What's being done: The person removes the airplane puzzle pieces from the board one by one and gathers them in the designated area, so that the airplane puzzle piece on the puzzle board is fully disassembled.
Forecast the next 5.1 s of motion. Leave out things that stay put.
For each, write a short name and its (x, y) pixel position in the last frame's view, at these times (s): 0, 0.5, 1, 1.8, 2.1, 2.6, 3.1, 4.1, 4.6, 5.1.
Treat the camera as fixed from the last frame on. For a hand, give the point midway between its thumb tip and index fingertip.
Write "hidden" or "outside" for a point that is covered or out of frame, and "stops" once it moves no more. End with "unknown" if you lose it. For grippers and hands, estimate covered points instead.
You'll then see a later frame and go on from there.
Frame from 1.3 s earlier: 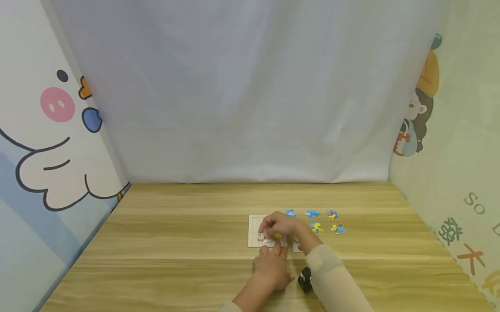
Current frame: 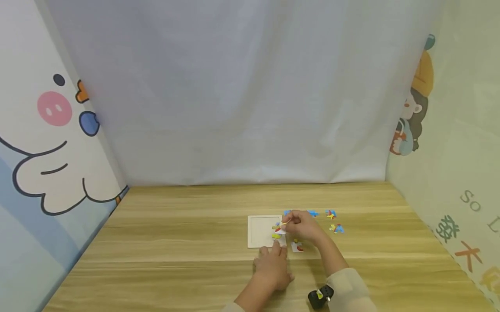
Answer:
red and white puzzle piece: (280, 229) (295, 231) (304, 234) (319, 243) stops
left hand: (285, 255) (284, 255) (284, 255) (285, 255) (284, 255) (284, 255) (276, 251) (259, 236) stops
right hand: (278, 222) (290, 222) (301, 225) (315, 233) (316, 234) (315, 230) (308, 224) (278, 229) (274, 233) (273, 233)

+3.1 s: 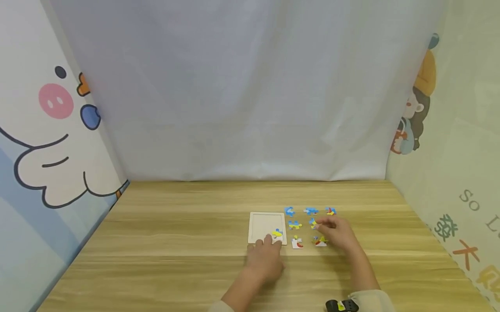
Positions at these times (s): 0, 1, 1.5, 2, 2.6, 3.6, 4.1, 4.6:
yellow, blue and white puzzle piece: (277, 234) (277, 234) (278, 234) (278, 234) (277, 232) (293, 231) (310, 231) (326, 234)
left hand: (276, 247) (259, 233) stops
right hand: (308, 221) (278, 225) (274, 230) (274, 230) (274, 227) (288, 223) (305, 223) (321, 226)

